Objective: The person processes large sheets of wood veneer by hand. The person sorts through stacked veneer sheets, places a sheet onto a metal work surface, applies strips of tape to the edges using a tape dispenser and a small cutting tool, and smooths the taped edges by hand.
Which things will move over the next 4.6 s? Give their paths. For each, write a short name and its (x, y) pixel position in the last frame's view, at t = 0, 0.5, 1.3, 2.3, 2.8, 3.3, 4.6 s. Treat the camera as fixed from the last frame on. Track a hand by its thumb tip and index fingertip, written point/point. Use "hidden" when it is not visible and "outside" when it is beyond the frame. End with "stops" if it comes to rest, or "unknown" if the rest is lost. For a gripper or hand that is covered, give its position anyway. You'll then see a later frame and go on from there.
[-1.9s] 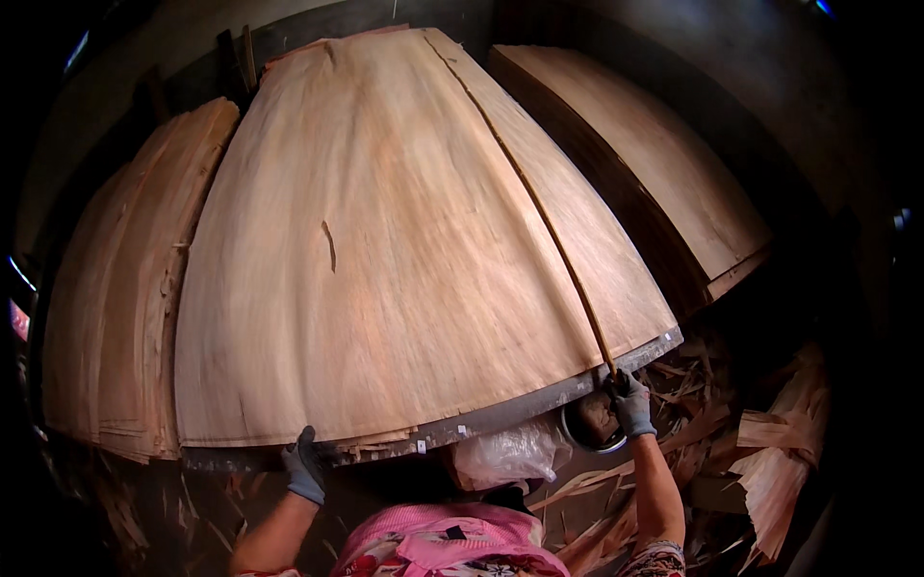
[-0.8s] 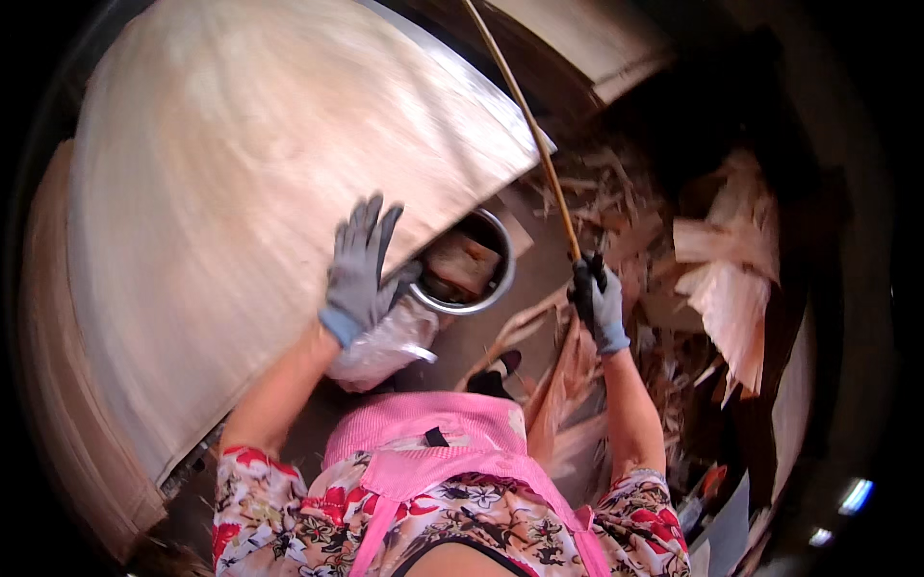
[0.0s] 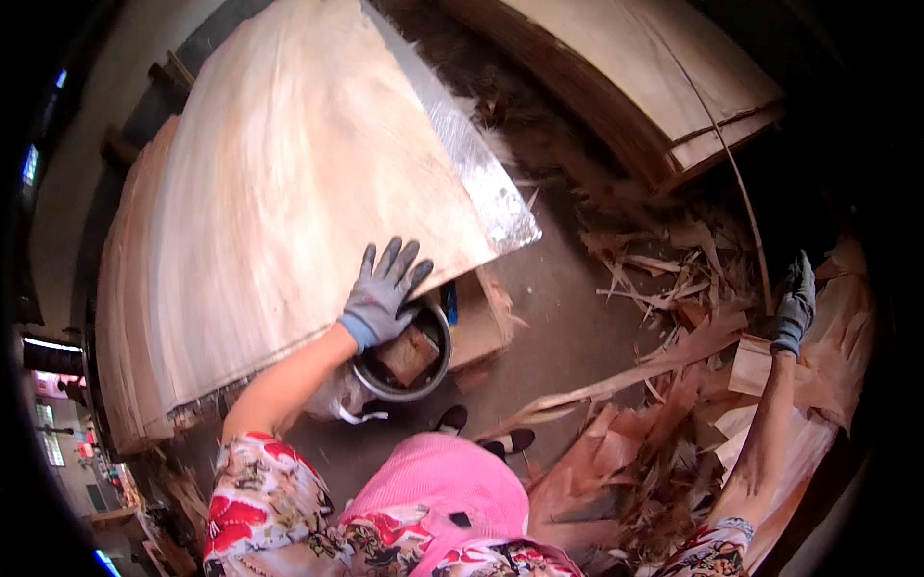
large pale veneer sheet: (303, 195) (321, 230) (323, 125) stops
white perforated tape strip: hidden hidden (265, 369) (582, 497) (600, 96) stops
long reddish veneer strip: (621, 381) (621, 381) (621, 381) (621, 381) (621, 381) (641, 378) (669, 55)
black utility knife: hidden (529, 451) (474, 456) (545, 538) (621, 489) (575, 405) (694, 37)
left hand: (419, 310)/(432, 257) (321, 356)/(317, 337) (261, 383)/(271, 374) outside (482, 242)/(488, 214) (464, 226)/(452, 201) (476, 174)/(452, 143)
right hand: (792, 277)/(798, 257) (534, 450)/(528, 436) (470, 462)/(470, 445) (542, 537)/(548, 531) (617, 484)/(613, 483) (591, 394)/(591, 397) (682, 50)/(667, 44)

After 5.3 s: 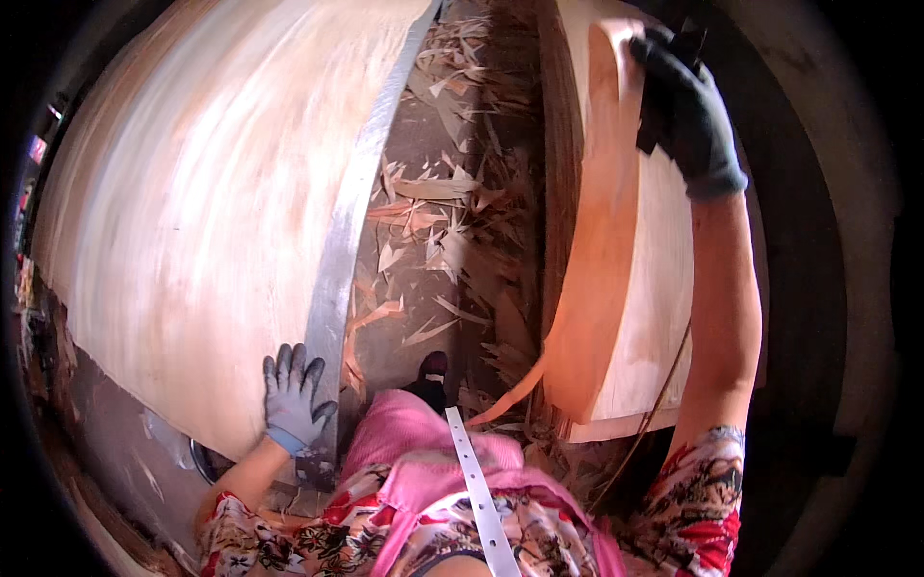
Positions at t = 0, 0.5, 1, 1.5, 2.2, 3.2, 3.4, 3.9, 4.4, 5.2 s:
long reddish veneer strip: (606, 159) (539, 34) outside outside outside (411, 50) (415, 48) (407, 18) (409, 5) (448, 59)
black utility knife: (667, 94) outside outside outside outside (408, 1) (406, 1) outside outside outside
left hand: (329, 407)/(312, 362) (332, 191)/(313, 159) (338, 181)/(318, 150) (345, 126)/(329, 110) (463, 13)/(463, 15) (437, 53)/(431, 58) (435, 55)/(425, 59) (426, 47)/(422, 51) (447, 86)/(421, 94) (460, 29)/(448, 47)
right hand: (650, 48)/(630, 38) outside outside outside outside (406, 1)/(408, 6) (405, 1)/(409, 7) outside outside/(404, 1) outside

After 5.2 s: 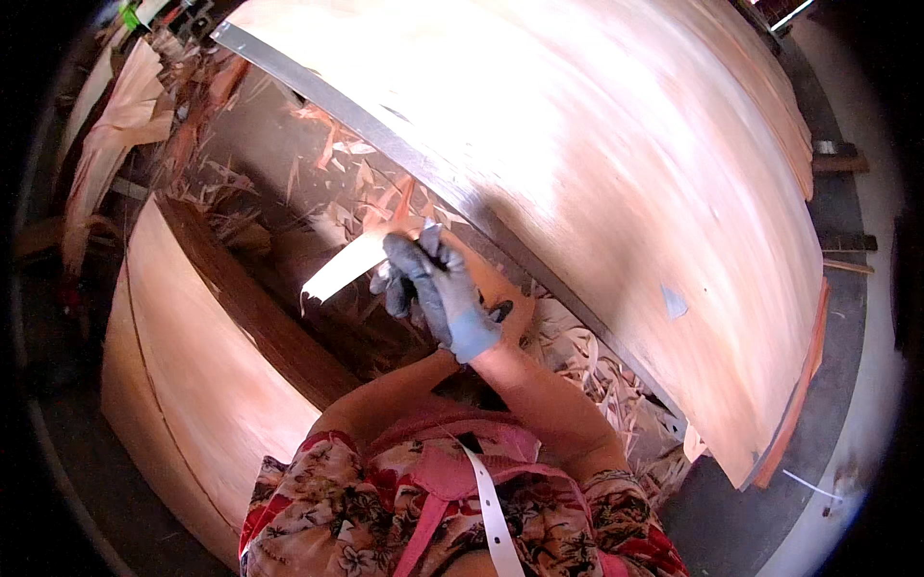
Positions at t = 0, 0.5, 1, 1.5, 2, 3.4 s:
long reddish veneer strip: (404, 238) (368, 256) (206, 159) (562, 140) (562, 205) (498, 156)
black utility knife: (409, 257) (540, 254) (611, 254) (617, 263) (623, 256) (541, 240)
left hand: (515, 340)/(505, 318) (341, 252)/(346, 244) (155, 99)/(163, 106) (595, 196)/(608, 168) (558, 236)/(580, 201) (383, 152)/(425, 165)
right hand: (403, 237)/(390, 239) (470, 264)/(463, 256) (612, 264)/(621, 241) (613, 265)/(623, 243) (616, 272)/(623, 253) (535, 242)/(542, 229)

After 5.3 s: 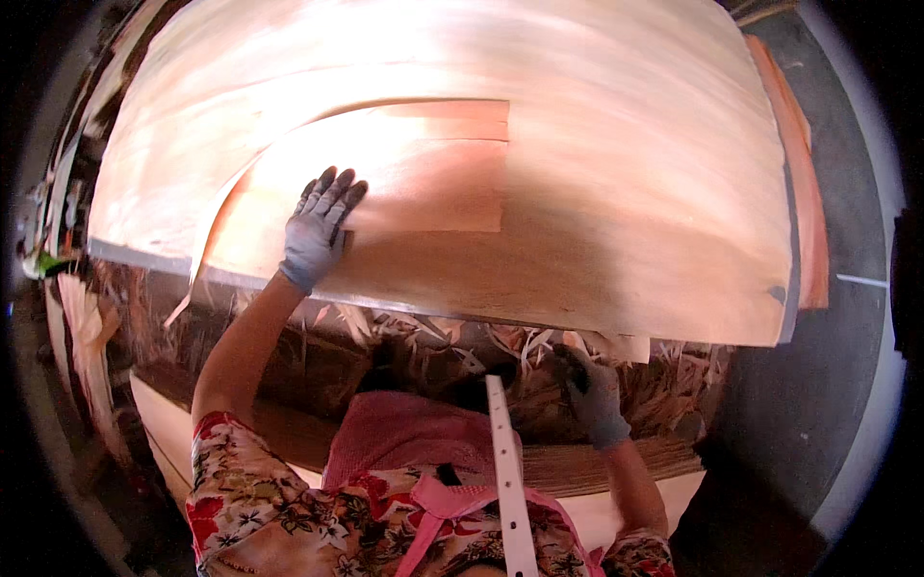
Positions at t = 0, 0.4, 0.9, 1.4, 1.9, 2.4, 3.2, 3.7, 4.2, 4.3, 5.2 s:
long reddish veneer strip: (332, 151) (334, 164) (322, 163) (305, 162) (319, 164) (298, 170) (318, 154) (310, 166) (289, 179) (292, 177) (322, 163)
black utility knife: (572, 369) (514, 270) (463, 232) (442, 196) (467, 195) (353, 196) (414, 224) (466, 166) (343, 185) (346, 183) (575, 161)
left hand: (337, 224)/(365, 183) (354, 225)/(371, 178) (315, 191)/(298, 160) (297, 180)/(281, 156) (344, 209)/(304, 175) (345, 211)/(304, 175) (371, 192)/(308, 167) (363, 202)/(297, 176) (370, 196)/(302, 172) (367, 194)/(303, 169) (372, 197)/(311, 170)
right hand: (563, 370)/(566, 345) (508, 267)/(507, 226) (468, 230)/(466, 204) (441, 209)/(453, 195) (474, 202)/(473, 173) (383, 206)/(360, 184) (456, 224)/(414, 222) (507, 165)/(467, 160) (382, 167)/(346, 189) (383, 165)/(348, 189) (597, 178)/(592, 132)

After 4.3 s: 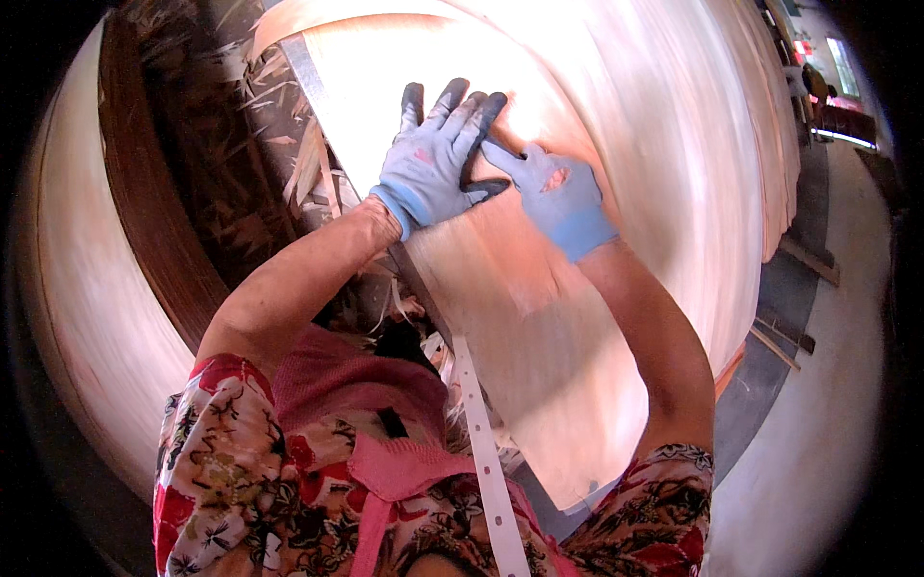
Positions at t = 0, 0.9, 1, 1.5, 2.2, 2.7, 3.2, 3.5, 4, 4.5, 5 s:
white perforated tape strip: (485, 459) (485, 459) (485, 459) (485, 459) (485, 459) (359, 371) (401, 231) (413, 174) (402, 177) (391, 261) (438, 263)
long reddish veneer strip: (469, 72) (507, 103) (502, 95) (492, 90) outside outside stops
black utility knife: (498, 146) (612, 327) (614, 336) stops
small reddish veneer patch: hidden hidden hidden (513, 243) (525, 235) (512, 205) (498, 197) (500, 201) (490, 197) (517, 232) (517, 232)
left hand: (504, 182)/(496, 92) (499, 185)/(497, 100) (492, 185)/(491, 102) (492, 178)/(498, 97) (496, 18)/outside outside/(386, 575) (452, 207)/(468, 207) (455, 154)/(459, 167) (431, 167)/(430, 170) (407, 280)/(420, 280) (521, 266)/(521, 275)
right hand: (531, 172)/(485, 144) (607, 346)/(638, 324) (575, 318)/(609, 294) (432, 316)/(439, 293) (478, 221)/(486, 189) (484, 199)/(486, 189) (481, 204)/(494, 169) (488, 194)/(506, 155) (472, 199)/(464, 155) (583, 286)/(587, 267) (523, 314)/(534, 277)

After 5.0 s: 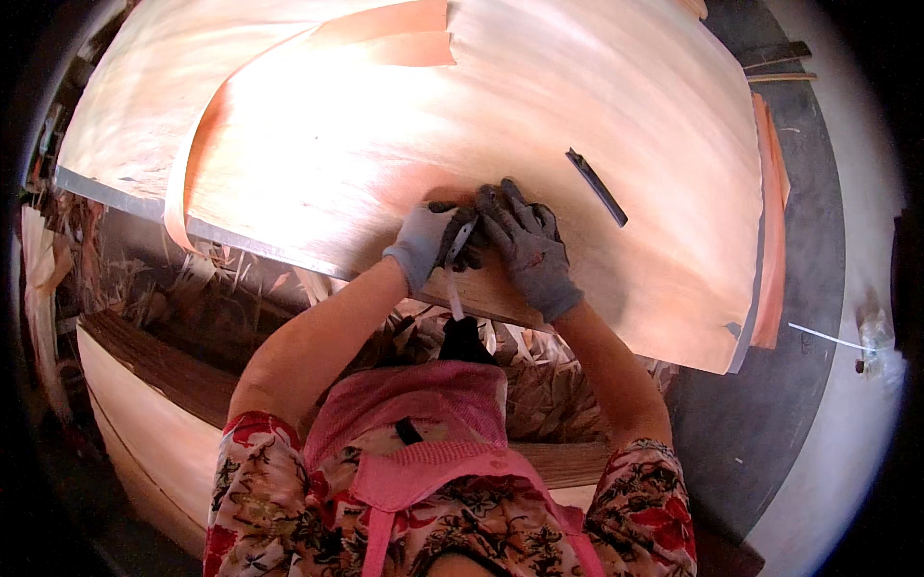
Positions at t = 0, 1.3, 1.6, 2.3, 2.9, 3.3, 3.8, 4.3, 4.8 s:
white perforated tape strip: (452, 260) (382, 217) (411, 195) (265, 258) outside (256, 483) (227, 374) stops
long reddish veneer strip: (271, 61) (271, 61) (271, 61) (277, 172) (125, 313) (125, 313) (199, 262) (156, 287) (108, 217)
black utility knife: (596, 188) (596, 188) (596, 188) (596, 188) (573, 159) (607, 207) (296, 170) (267, 170) (250, 100)
left hand: (466, 207)/(478, 213) (387, 187)/(395, 195) (413, 183)/(414, 169) (278, 257)/(285, 238) (272, 574)/(271, 530) outside/(269, 570) (245, 280)/(278, 257) (161, 295)/(166, 270) (110, 225)/(111, 216)
right hand: (507, 239)/(481, 204) (455, 221)/(437, 179) (436, 192)/(421, 160) (459, 172)/(448, 134) (576, 149)/(580, 126) (614, 161)/(610, 153) (325, 147)/(314, 124) (305, 166)/(295, 147) (278, 120)/(282, 115)

